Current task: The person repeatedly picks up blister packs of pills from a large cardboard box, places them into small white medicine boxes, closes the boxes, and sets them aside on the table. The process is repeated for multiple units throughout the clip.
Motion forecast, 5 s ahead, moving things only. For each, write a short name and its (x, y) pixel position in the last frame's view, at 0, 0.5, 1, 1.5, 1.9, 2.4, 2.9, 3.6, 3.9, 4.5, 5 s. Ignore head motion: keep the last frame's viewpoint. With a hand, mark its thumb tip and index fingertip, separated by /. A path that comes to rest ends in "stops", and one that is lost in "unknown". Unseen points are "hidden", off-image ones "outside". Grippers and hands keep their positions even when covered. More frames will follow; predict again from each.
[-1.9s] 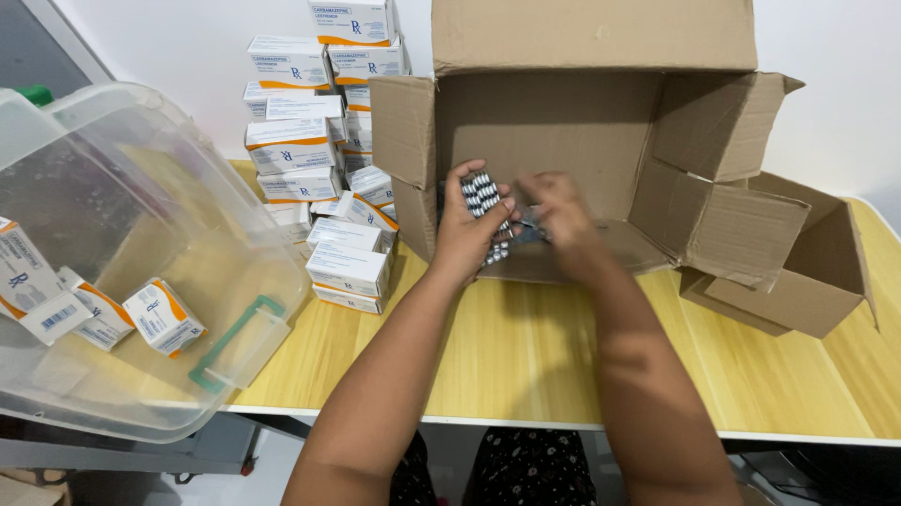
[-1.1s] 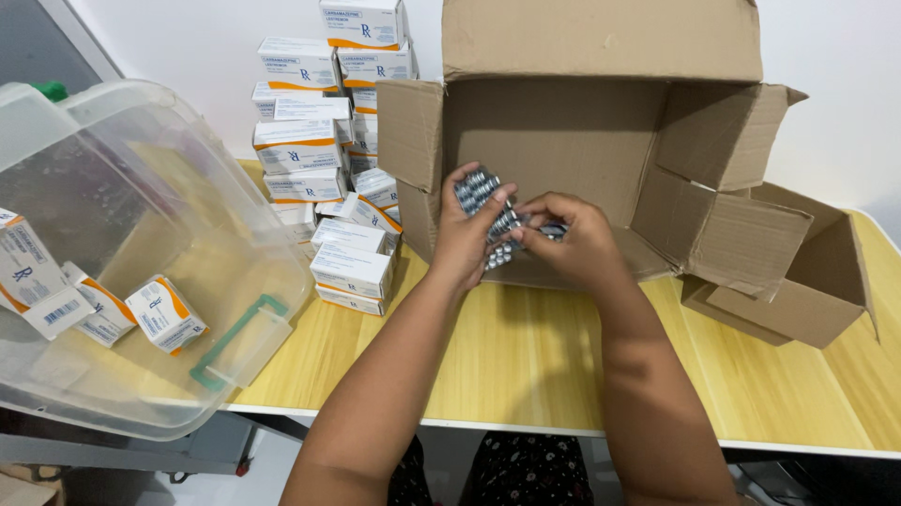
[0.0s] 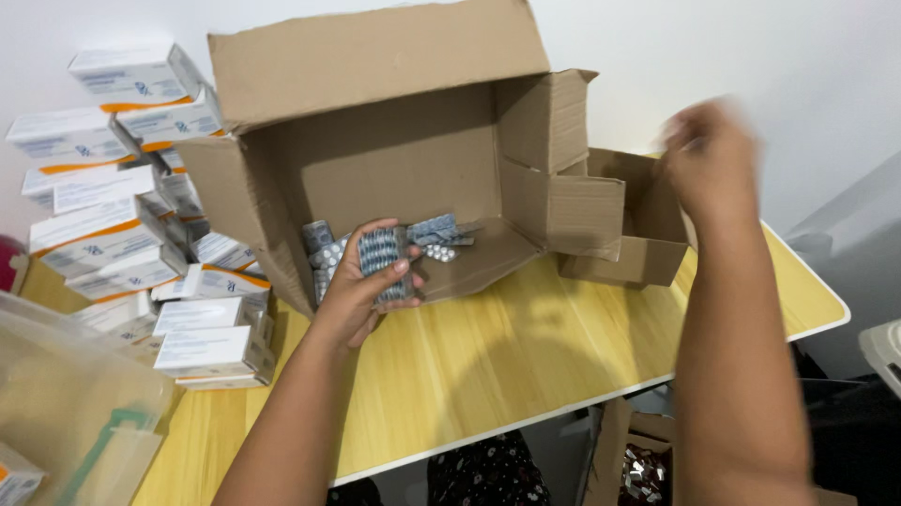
stack of silver blister packs: (384, 261) (387, 262) (377, 259) (347, 234) (347, 244) (382, 252) (358, 269) (372, 299) (433, 254) (464, 311) (459, 310)
folded white paper leaflet: hidden hidden (634, 197) (383, 187) (372, 228) hidden hidden hidden hidden hidden hidden
white and orange medicine box: (14, 478) (14, 478) (14, 478) (14, 478) (14, 478) (14, 478) (14, 478) (266, 302) (377, 254) (384, 248) (379, 245)
left hand: (407, 264)/(394, 224) (411, 270)/(395, 227) (401, 261)/(383, 221) (375, 244)/(345, 204) (380, 248)/(348, 211) (410, 278)/(328, 206) (186, 362)/(135, 338) (285, 364)/(200, 304) (380, 293)/(345, 235) (373, 282)/(392, 246) (367, 283)/(393, 249)
right hand: (671, 128)/(674, 120) (589, 195)/(591, 187) (632, 179)/(629, 167) (408, 184)/(413, 176) (393, 239)/(393, 219) (360, 270)/(351, 235) (343, 255)/(342, 235) (358, 304)/(327, 253) (419, 239)/(414, 174) (453, 336)/(404, 256) (444, 334)/(406, 237)

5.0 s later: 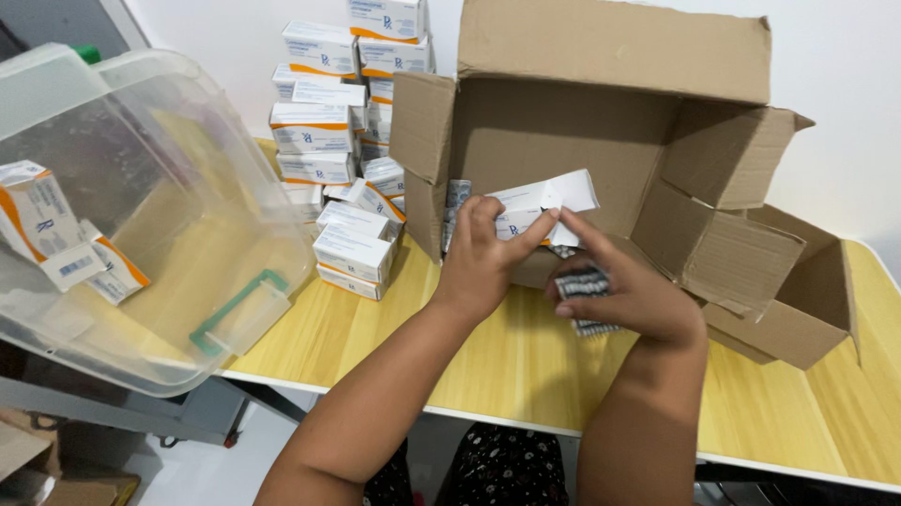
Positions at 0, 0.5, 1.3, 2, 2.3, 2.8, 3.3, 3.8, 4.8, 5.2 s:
stack of silver blister packs: (587, 299) (570, 290) (617, 226) (615, 229) (611, 230) (581, 220) (579, 216) (572, 216) (550, 224) (544, 229)
white and orange medicine box: (532, 214) (529, 230) (548, 243) (554, 252) (552, 254) (539, 243) (527, 230) (521, 224) stops
left hand: (506, 244)/(550, 219) (508, 254)/(539, 202) (527, 270)/(550, 220) (551, 280)/(545, 218) (548, 280)/(546, 221) (541, 273)/(530, 210) (535, 254)/(510, 194) (520, 251)/(509, 192) (515, 251)/(499, 189) (507, 251)/(501, 192)
right hand: (565, 315)/(560, 215) (549, 306)/(551, 196) (663, 204)/(670, 190) (628, 210)/(645, 194) (611, 211)/(627, 188) (565, 224)/(569, 193) (602, 223)/(610, 204) (596, 242)/(596, 220) (579, 232)/(573, 221) (563, 249)/(565, 238)

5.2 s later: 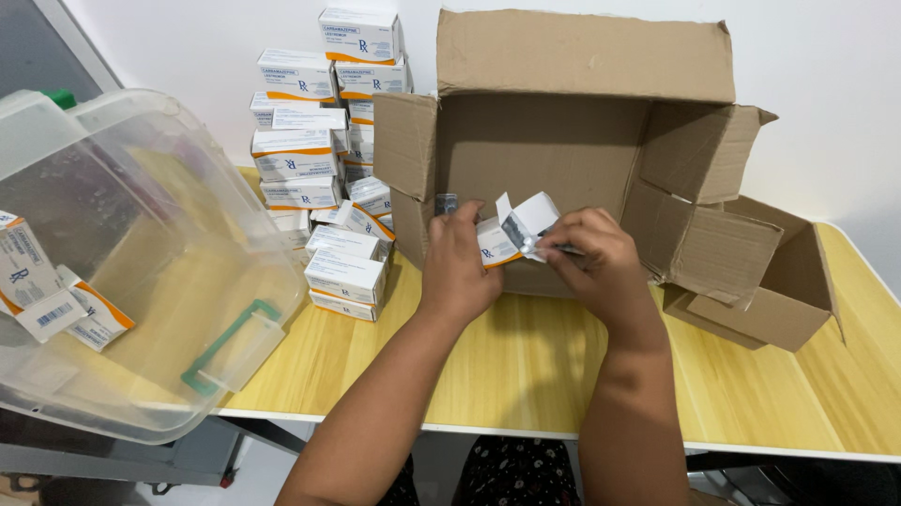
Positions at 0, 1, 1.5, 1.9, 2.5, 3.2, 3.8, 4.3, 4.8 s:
white and orange medicine box: (498, 240) (499, 244) (502, 248) (505, 253) (518, 250) (509, 243) (502, 241) (430, 199) (332, 229)
left hand: (490, 262)/(479, 205) (491, 265)/(501, 226) (498, 265)/(508, 226) (499, 271)/(511, 230) (531, 265)/(520, 217) (518, 263)/(485, 211) (514, 259)/(491, 215) (533, 269)/(521, 225) (520, 263)/(518, 249)
right hand: (544, 255)/(544, 245) (530, 263)/(526, 252) (535, 269)/(534, 257) (529, 273)/(534, 264) (593, 209)/(560, 202) (523, 242)/(509, 217) (503, 241)/(498, 205) (461, 218)/(466, 191) (365, 232)/(361, 193)

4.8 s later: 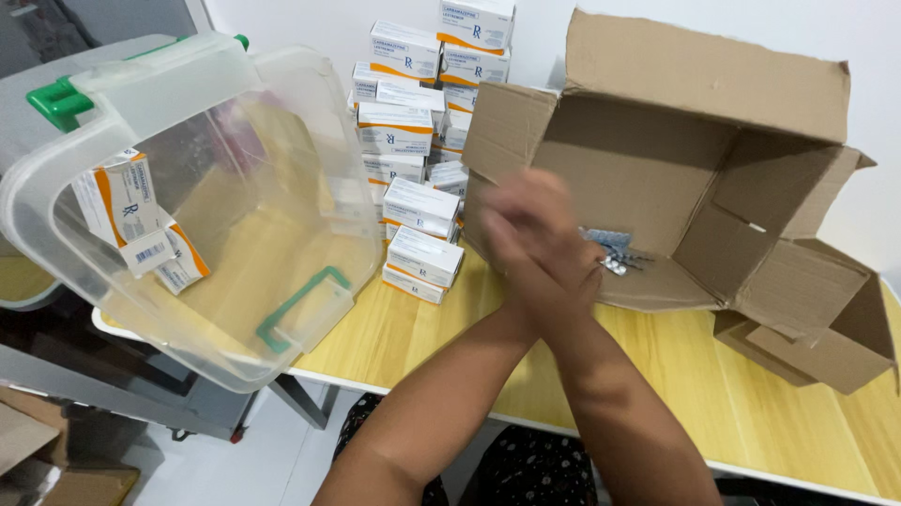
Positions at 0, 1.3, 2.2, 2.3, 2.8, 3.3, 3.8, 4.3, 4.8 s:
stack of silver blister packs: hidden (587, 252) (596, 242) (593, 247) (580, 246) (562, 237) (579, 245) (567, 236) (554, 232)
left hand: (601, 272)/(601, 258) (568, 256)/(583, 238) (586, 246)/(586, 224) (585, 247)/(585, 228) (578, 240)/(568, 221) (571, 232)/(573, 216) (585, 252)/(581, 219) (584, 241)/(567, 215) (563, 227)/(563, 209)
right hand: (463, 219)/(469, 179) (592, 276)/(613, 254) (603, 243)/(592, 229) (603, 242)/(589, 234) (595, 254)/(579, 251) (620, 237)/(622, 238) (577, 271)/(603, 233) (589, 250)/(594, 244) (589, 329)/(587, 265)

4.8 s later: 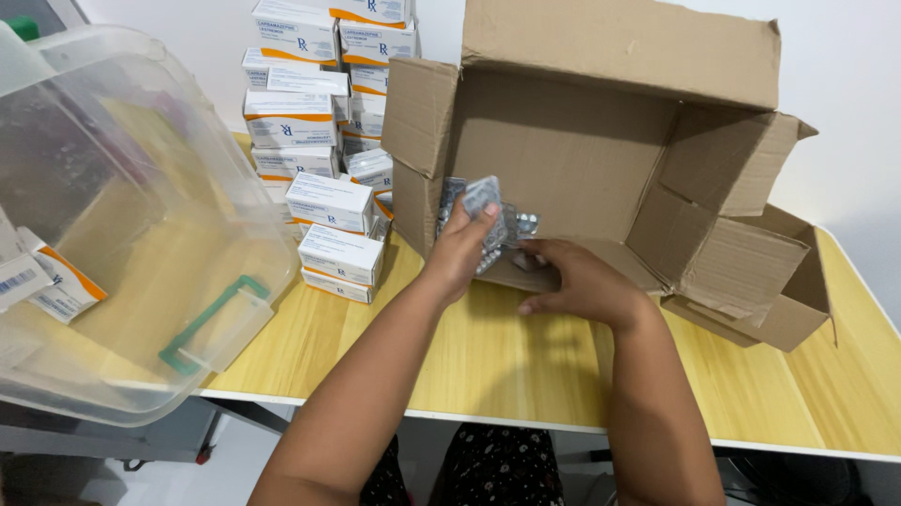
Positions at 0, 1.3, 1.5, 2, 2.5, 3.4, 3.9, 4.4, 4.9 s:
left hand: (491, 207)/(493, 189) (492, 195)/(487, 173) (516, 218)/(506, 190) (503, 217)/(480, 174) (491, 201)/(483, 182) (492, 202)/(479, 170) (500, 207)/(487, 175) (502, 212)/(494, 180) (491, 202)/(481, 173)
right hand: (524, 310)/(519, 245) (495, 282)/(485, 271) (532, 229)/(532, 213) (498, 253)/(490, 217) (504, 234)/(501, 206) (537, 214)/(539, 210) (506, 235)/(514, 224) (509, 231)/(524, 213) (517, 227)/(535, 222)

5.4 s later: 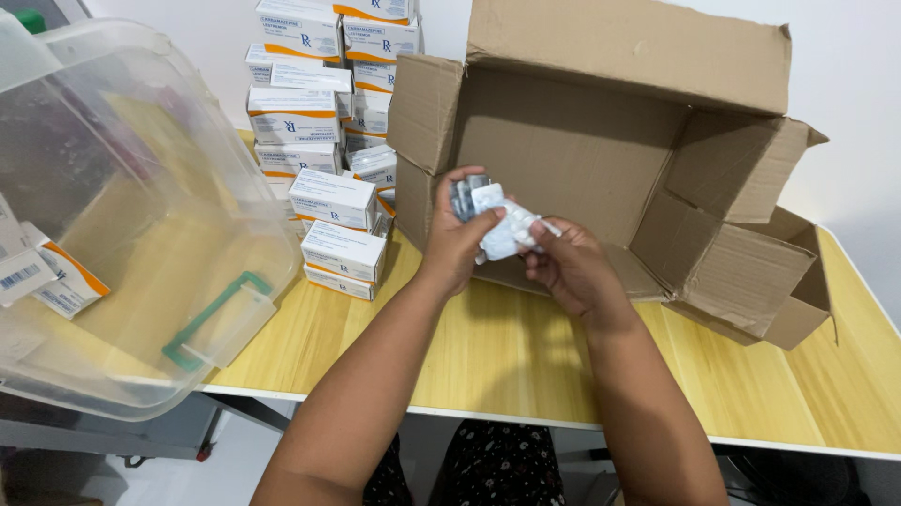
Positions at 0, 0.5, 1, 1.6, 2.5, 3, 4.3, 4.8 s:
stack of silver blister packs: (486, 214) (482, 212) (484, 215) (490, 223) (477, 212) (506, 232) (511, 255) (517, 244)
left hand: (501, 210)/(480, 170) (505, 206)/(482, 176) (498, 215)/(475, 171) (500, 206)/(486, 185) (503, 213)/(476, 174) (529, 238)/(515, 195) (536, 276)/(531, 209) (539, 279)/(540, 221)
right hand: (539, 228)/(530, 236) (494, 251)/(497, 202) (525, 297)/(535, 259) (539, 241)/(527, 231) (544, 241)/(545, 239) (538, 214)/(535, 210) (758, 215)/(777, 201) (705, 247)/(710, 232)

